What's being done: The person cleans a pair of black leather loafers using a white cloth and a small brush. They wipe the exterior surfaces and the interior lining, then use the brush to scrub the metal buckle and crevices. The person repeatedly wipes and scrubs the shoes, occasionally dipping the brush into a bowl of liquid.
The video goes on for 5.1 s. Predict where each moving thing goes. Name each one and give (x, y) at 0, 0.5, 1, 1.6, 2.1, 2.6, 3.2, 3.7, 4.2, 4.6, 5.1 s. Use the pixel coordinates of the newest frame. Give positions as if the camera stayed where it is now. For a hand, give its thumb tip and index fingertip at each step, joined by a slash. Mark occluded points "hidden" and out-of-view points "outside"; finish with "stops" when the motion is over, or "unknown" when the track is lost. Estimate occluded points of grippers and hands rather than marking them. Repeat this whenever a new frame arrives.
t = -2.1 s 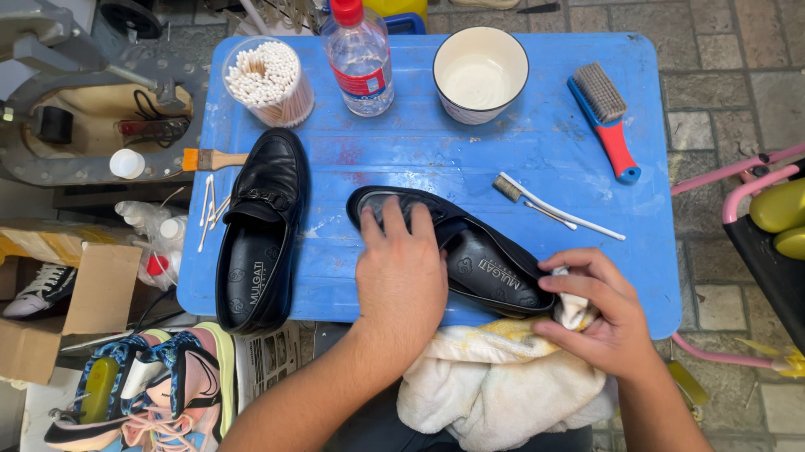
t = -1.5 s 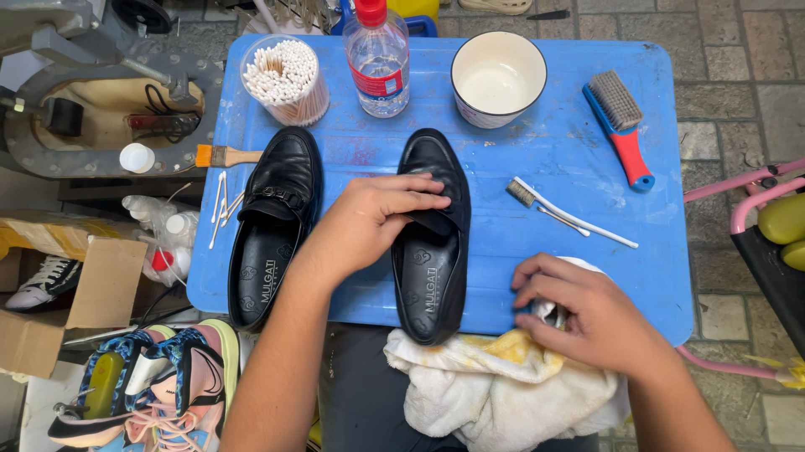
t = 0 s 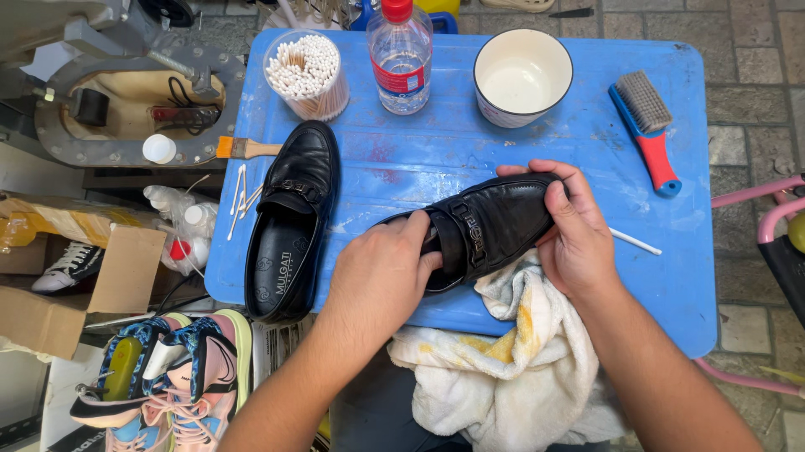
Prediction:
black leather loafer: (472, 234) (462, 232) (514, 211) (525, 237) (531, 238) (529, 237) (510, 234) (505, 235) (475, 241) (457, 247) (454, 243)
black insole: hidden (404, 291) (322, 238) (397, 211) (401, 206) (388, 188) (390, 196) stops
left hand: (437, 259)/(415, 234) (430, 230)/(415, 226) (300, 246)/(281, 238) (374, 220)/(363, 192) (400, 261)/(392, 217) (374, 223)/(375, 190) (452, 271)/(449, 241) (452, 268)/(444, 243) (441, 290)/(446, 239) (421, 279)/(440, 228) (425, 237)/(417, 235)
right hand: (558, 183)/(535, 166) (533, 194)/(524, 167) (630, 165)/(622, 157) (643, 163)/(631, 158) (664, 164)/(644, 165) (653, 164)/(635, 161) (622, 168)/(611, 164) (610, 170)/(605, 167) (549, 199)/(550, 150) (508, 218)/(507, 181) (540, 329)/(531, 278)

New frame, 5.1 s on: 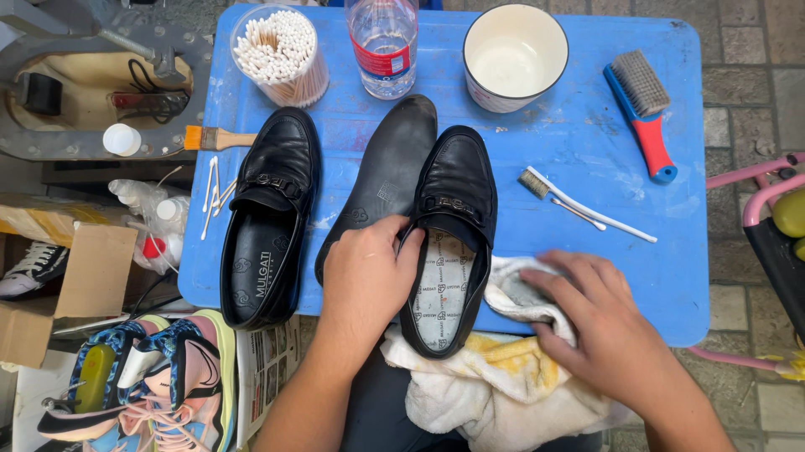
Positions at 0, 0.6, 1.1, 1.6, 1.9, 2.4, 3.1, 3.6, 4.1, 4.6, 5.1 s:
black leather loafer: (449, 239) (457, 242) (456, 242) (455, 241) (455, 241) (459, 241) (472, 241) (449, 231) stops
stained white cloth: (503, 370) (513, 357) (496, 378) (508, 372) (505, 380) (521, 382) (523, 387) (547, 369) stops
white toothbrush: (585, 208) (585, 208) (585, 208) (585, 208) (585, 208) (585, 208) (585, 208) (587, 208) (613, 111) (559, 62) (579, 65)
left hand: (418, 233)/(409, 230) (424, 241)/(415, 250) (421, 242)/(414, 223) (381, 278)/(392, 281) (402, 261)/(392, 227) (429, 233)/(416, 216) (449, 239)/(455, 193) (433, 227)/(423, 181) stops
right hand: (538, 326)/(529, 273) (546, 246)/(552, 196) (535, 325)/(518, 297) (510, 297)/(505, 258) (511, 308)/(532, 311) (522, 293)/(521, 270) (511, 287)/(505, 263) (597, 217)/(603, 195) (630, 139)/(644, 133) (590, 71)/(587, 68) (607, 80)/(604, 77)

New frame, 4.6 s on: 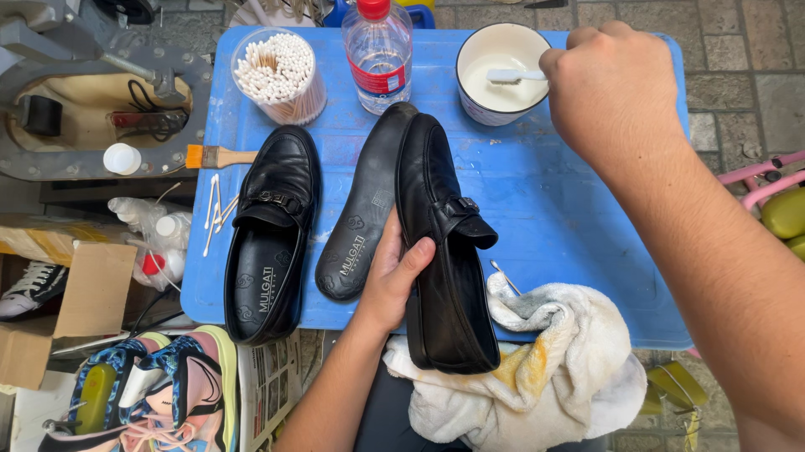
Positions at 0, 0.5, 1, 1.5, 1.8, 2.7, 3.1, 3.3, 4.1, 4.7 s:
black leather loafer: (443, 241) (442, 238) (443, 236) (449, 236) (449, 231) (450, 196) (438, 179) (462, 189) (460, 194) (419, 225)
white toothbrush: (541, 75) (558, 79) (550, 270) (500, 256) (502, 260) (535, 241) (505, 240) (494, 299) (523, 179) (550, 70)
left hand: (429, 242)/(421, 190) (427, 241)/(419, 190) (431, 241)/(421, 190) (442, 255)/(421, 187) (444, 255)/(424, 188) (446, 225)/(424, 162) (433, 212)/(413, 155) (455, 243)/(421, 140) (443, 276)/(414, 158) (379, 228)/(396, 195)
right hand: (571, 84)/(568, 80) (584, 93)/(582, 90) (589, 301)/(589, 285) (528, 298)/(509, 262) (544, 310)/(522, 276) (554, 283)/(534, 258) (549, 289)/(519, 256) (529, 319)/(512, 297) (519, 282)/(524, 278) (589, 95)/(572, 81)

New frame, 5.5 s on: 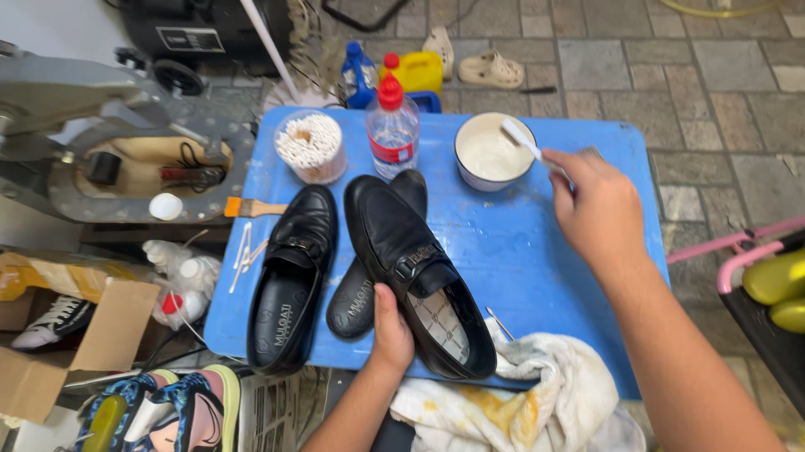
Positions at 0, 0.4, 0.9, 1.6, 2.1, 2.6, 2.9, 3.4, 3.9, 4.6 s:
black leather loafer: (415, 274) (412, 239) (446, 257) (400, 286) (408, 310) (417, 337) (425, 327) (427, 326) stops
white toothbrush: (538, 153) (547, 269) (526, 272) (494, 278) (502, 264) (479, 300) (494, 263) (467, 309) (477, 301) (491, 277)
left hand: (377, 288)/(403, 258) (397, 263)/(406, 229) (454, 318)/(415, 218) (421, 308)/(383, 229) (398, 281)/(393, 253) (404, 349)/(396, 327) (376, 346)/(404, 325) (426, 325)/(402, 318) (418, 311)/(424, 283) (420, 307)/(426, 281)
right hand: (552, 178)/(546, 158) (567, 294)/(561, 273) (531, 332)/(510, 305) (529, 315)/(508, 281) (538, 296)/(518, 268) (501, 313)/(491, 299) (512, 292)/(501, 271) (485, 332)/(478, 319) (495, 318)/(486, 306) (499, 305)/(497, 297)

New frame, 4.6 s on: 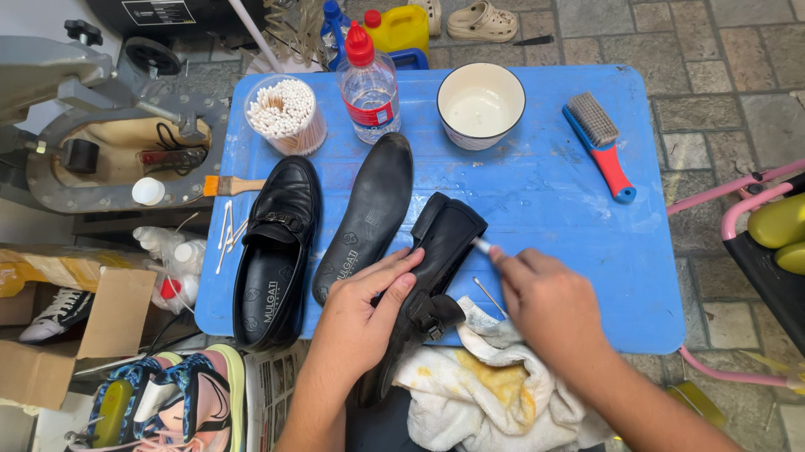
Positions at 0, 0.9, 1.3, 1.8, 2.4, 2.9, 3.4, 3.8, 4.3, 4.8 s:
black leather loafer: (421, 293) (421, 294) (424, 294) (425, 293) (415, 291) (407, 293) (417, 278) (415, 261) (404, 260) (404, 260)
stained white cloth: (497, 387) (497, 387) (497, 387) (497, 387) (497, 387) (497, 387) (497, 387) (512, 379) (553, 373) (564, 383)
white toothbrush: (485, 247) (480, 251) (487, 242) (486, 253) (474, 263) (541, 239) (584, 237) stops
left hand: (411, 278)/(418, 252) (417, 281)/(421, 254) (419, 283)/(423, 256) (416, 281)/(420, 254) (403, 278)/(409, 252) (415, 303)/(399, 249) (395, 260)/(387, 234) (390, 261)/(370, 228) (480, 366)/(477, 350) (465, 356)/(479, 343)
right hand: (495, 276)/(493, 268) (499, 275)/(489, 261) (504, 272)/(498, 262) (503, 285)/(495, 270) (496, 296)/(470, 264) (576, 265)/(546, 241) (553, 324)/(556, 295) (596, 324)/(602, 309) (643, 320)/(670, 291) (688, 348)/(657, 309)

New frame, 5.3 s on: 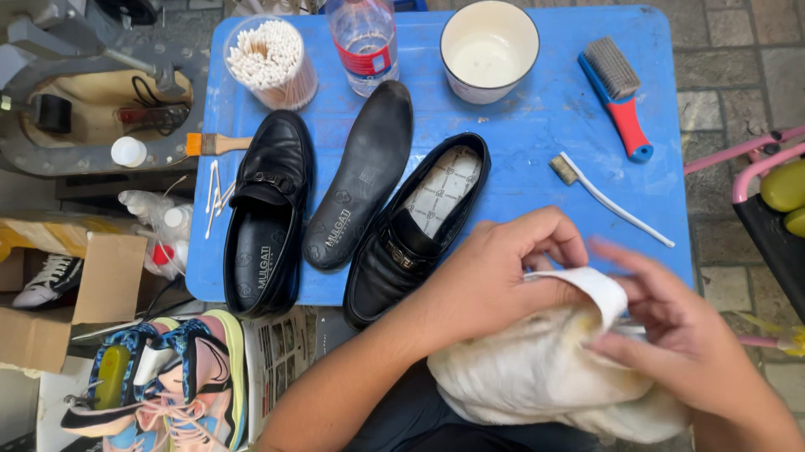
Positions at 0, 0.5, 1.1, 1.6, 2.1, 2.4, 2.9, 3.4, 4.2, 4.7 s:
black leather loafer: (415, 231) (415, 231) (424, 228) (414, 250) (417, 255) (425, 263) (406, 225) (420, 208) (423, 232) (424, 215)
stained white cloth: (553, 358) (554, 333) (587, 318) (502, 326) (501, 335) (513, 340) (499, 367) (488, 377) (508, 371) (503, 366)
left hand: (576, 297)/(571, 267) (542, 223)/(526, 204) (446, 288)/(374, 198) (419, 297)/(402, 200) (421, 308)/(415, 208) (417, 321)/(408, 215) (432, 311)/(374, 210) (418, 264)/(380, 174) (410, 244)/(404, 185) (410, 234)/(397, 176)
right hand: (609, 347)/(606, 265) (654, 325)/(589, 298) (717, 265)/(649, 217) (470, 295)/(437, 247) (488, 310)/(471, 259) (511, 276)/(504, 254) (462, 320)/(470, 299) (455, 382)/(452, 344) (459, 319)/(443, 281) (489, 342)/(445, 332)

